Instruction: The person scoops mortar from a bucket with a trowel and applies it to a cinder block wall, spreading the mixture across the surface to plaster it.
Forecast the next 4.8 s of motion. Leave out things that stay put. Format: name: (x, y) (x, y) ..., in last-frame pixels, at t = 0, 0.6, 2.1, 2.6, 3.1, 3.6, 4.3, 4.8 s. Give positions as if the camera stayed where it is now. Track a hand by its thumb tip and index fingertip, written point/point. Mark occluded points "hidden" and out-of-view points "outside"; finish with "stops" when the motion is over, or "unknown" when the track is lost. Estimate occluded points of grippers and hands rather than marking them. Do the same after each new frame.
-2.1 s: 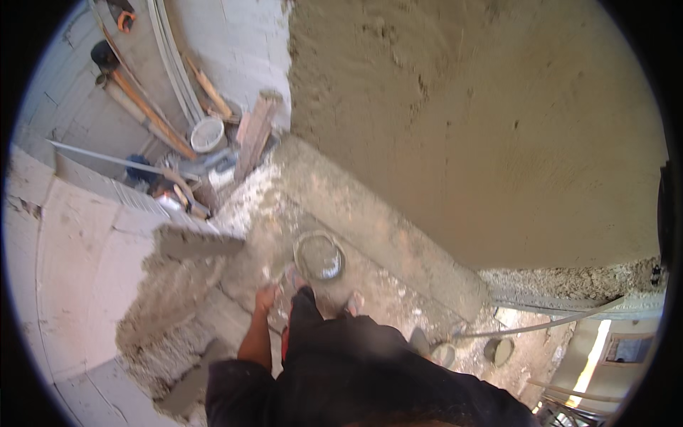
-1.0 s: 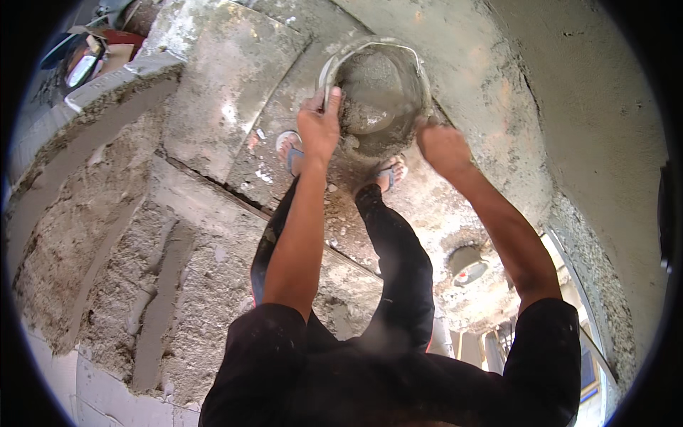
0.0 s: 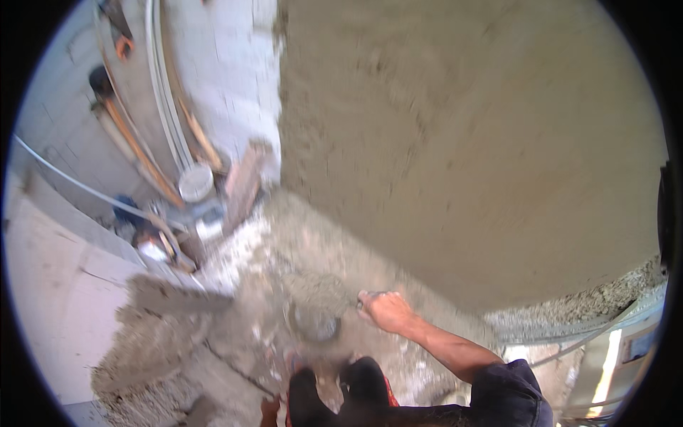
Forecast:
white mortar bucket: (314, 318) (314, 318) (340, 299) (371, 346) (339, 372) (298, 337) (303, 310) (319, 304)
trowel with wooden handle: (329, 294) outside (415, 375) (358, 345) (342, 349) (259, 290) (535, 8) hidden
left hand: (282, 394)/(263, 391) (271, 345)/(266, 346) (331, 319)/(326, 324) (337, 374)/(338, 372) (312, 393)/(315, 395) (287, 361)/(283, 366) (285, 334)/(277, 340) (304, 329)/(292, 333)
right hand: (361, 312)/(366, 300) outside (422, 389)/(426, 390) (377, 349)/(375, 343) (383, 342)/(381, 333) (396, 286)/(403, 245) (559, 25)/(560, 31) unknown

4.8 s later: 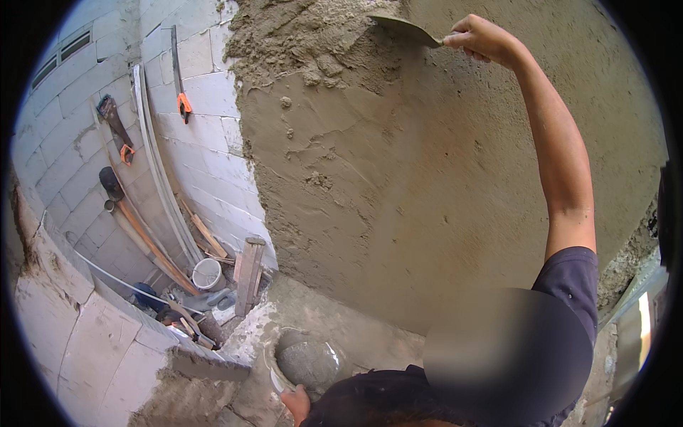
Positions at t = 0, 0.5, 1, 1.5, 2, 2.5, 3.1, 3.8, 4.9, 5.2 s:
white mortar bucket: (305, 365) (303, 362) (308, 365) (321, 354) (313, 366) (301, 361) (305, 370) (289, 392) (293, 357) (294, 354)
trowel with wooden handle: (416, 33) (319, 89) (391, 181) (433, 19) (321, 66) (385, 38) (310, 345) (321, 401) (316, 15) (334, 39)
left hand: (302, 387)/(294, 392) (298, 387)/(292, 393) (302, 383)/(292, 387) (315, 384)/(312, 388) (307, 387)/(303, 393) (297, 386)/(293, 393) (306, 394)/(303, 391) (299, 417)/(300, 416) (288, 380)/(287, 388) (293, 379)/(293, 387)
right hand: (448, 41)/(458, 46) (388, 119)/(388, 113) (420, 209)/(424, 208) (456, 45)/(465, 44) (321, 94)/(334, 94) (414, 48)/(420, 53) (341, 345)/(339, 343) (340, 399)/(337, 394) (341, 24)/(350, 39) (366, 57)/(371, 46)

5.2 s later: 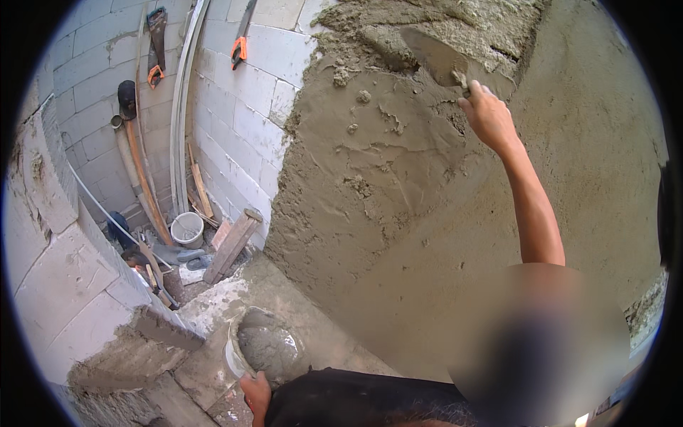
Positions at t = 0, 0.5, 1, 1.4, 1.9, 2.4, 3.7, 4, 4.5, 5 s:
white mortar bucket: (266, 347) (271, 350) (260, 349) (252, 368) (259, 380) (259, 379) (257, 342) (266, 339) (261, 337) (253, 347)
trowel with wooden handle: (444, 64) (424, 30) (417, 81) (422, 152) (280, 382) (274, 387) (408, 92) (372, 38) (436, 44) (335, 86)
left hand: (259, 373)/(256, 381) (262, 376)/(255, 381) (250, 374)/(245, 373) (244, 390)/(239, 394) (258, 409)/(258, 410) (260, 409)/(260, 412) (253, 370)/(250, 377) (261, 366)/(257, 373) (255, 365)/(251, 369) (246, 374)/(238, 374)
right hand: (465, 96)/(472, 88) (451, 44)/(459, 49) (416, 105)/(428, 113) (443, 188)/(455, 185) (293, 378)/(296, 372) (302, 391)/(300, 383) (438, 106)/(447, 101) (398, 41)/(401, 40) (437, 65)/(443, 80) (346, 101)/(354, 103)

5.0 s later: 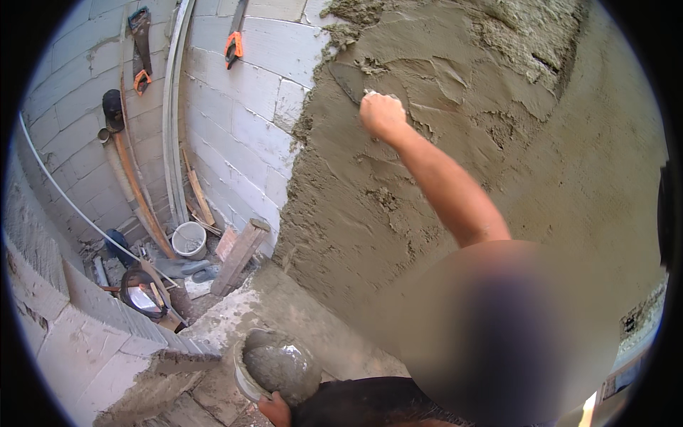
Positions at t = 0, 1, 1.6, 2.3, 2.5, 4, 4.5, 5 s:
white mortar bucket: (277, 367) (275, 369) (294, 382) (266, 346) (259, 327) (273, 301) (258, 299) (258, 314)
trowel with wooden handle: (353, 85) (330, 339) (319, 388) (272, 304) (206, 265) (348, 45) (412, 13) (275, 295)
left hand: (274, 396)/(266, 396) (280, 399)/(276, 408) (300, 411)/(299, 409) (262, 372)/(262, 380) (253, 359)/(251, 365) (258, 329)/(254, 330) (246, 326)/(241, 333) (244, 338)/(237, 343)
right hand: (367, 102)/(375, 104) (368, 337)/(365, 330) (344, 379)/(344, 371) (311, 296)/(316, 281) (266, 247)/(268, 231) (358, 69)/(369, 72) (432, 31)/(444, 34) (307, 297)/(302, 290)

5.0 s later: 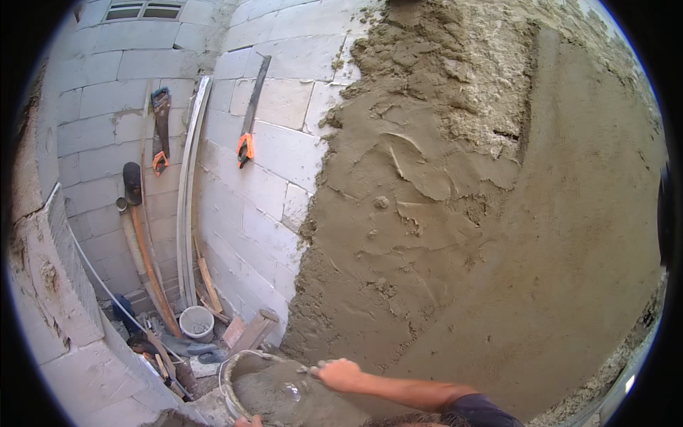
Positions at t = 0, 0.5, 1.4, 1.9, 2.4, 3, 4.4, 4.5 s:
white mortar bucket: (272, 392) (280, 406) (282, 416) (285, 420) (294, 422) (292, 413) (316, 406) (314, 405)
trowel with wooden handle: (290, 374) (298, 419) (297, 391) outside (319, 409) (487, 178) (509, 120) (524, 122)
left hand: (257, 411)/(250, 416) outside outside outside outside (266, 423)/(259, 423) (288, 414)/(282, 415) (288, 415)/(282, 416)
right hand: (320, 375)/(316, 369) (318, 421)/(322, 417) (329, 397)/(330, 391) outside (349, 422)/(350, 413) (463, 216)/(456, 228) (524, 142)/(532, 150) (540, 148)/(543, 154)

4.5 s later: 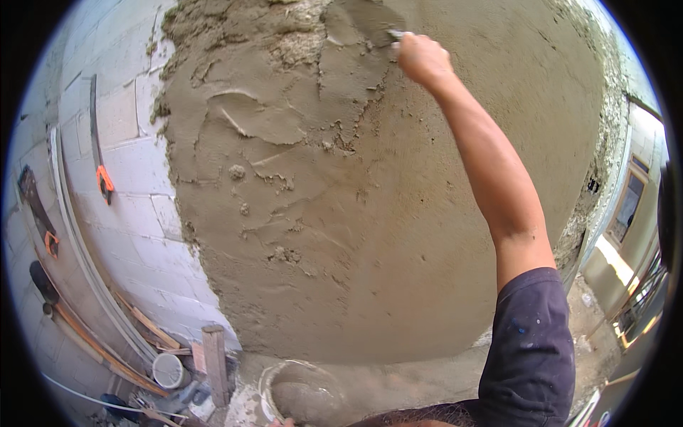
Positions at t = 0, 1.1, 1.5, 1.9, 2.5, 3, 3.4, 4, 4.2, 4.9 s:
white mortar bucket: (302, 394) (291, 420) (283, 424) (276, 415) (273, 404) (274, 398) (274, 398) (284, 410) (288, 419) (286, 422)
trowel with wooden handle: (377, 23) (308, 398) outside (295, 412) (289, 84) (306, 146) (354, 45) (298, 393) (297, 417) outside
left hand: (288, 416)/(285, 419) outside outside outside outside (262, 422)/outside (262, 424)/outside outside outside outside
right hand: (404, 45)/(411, 52) (331, 399)/(334, 396) outside (326, 408)/(323, 400) (279, 137)/(273, 157) (347, 167)/(350, 156) (393, 64)/(397, 65) (336, 386)/(333, 382) (324, 406)/(320, 403) outside/(325, 424)

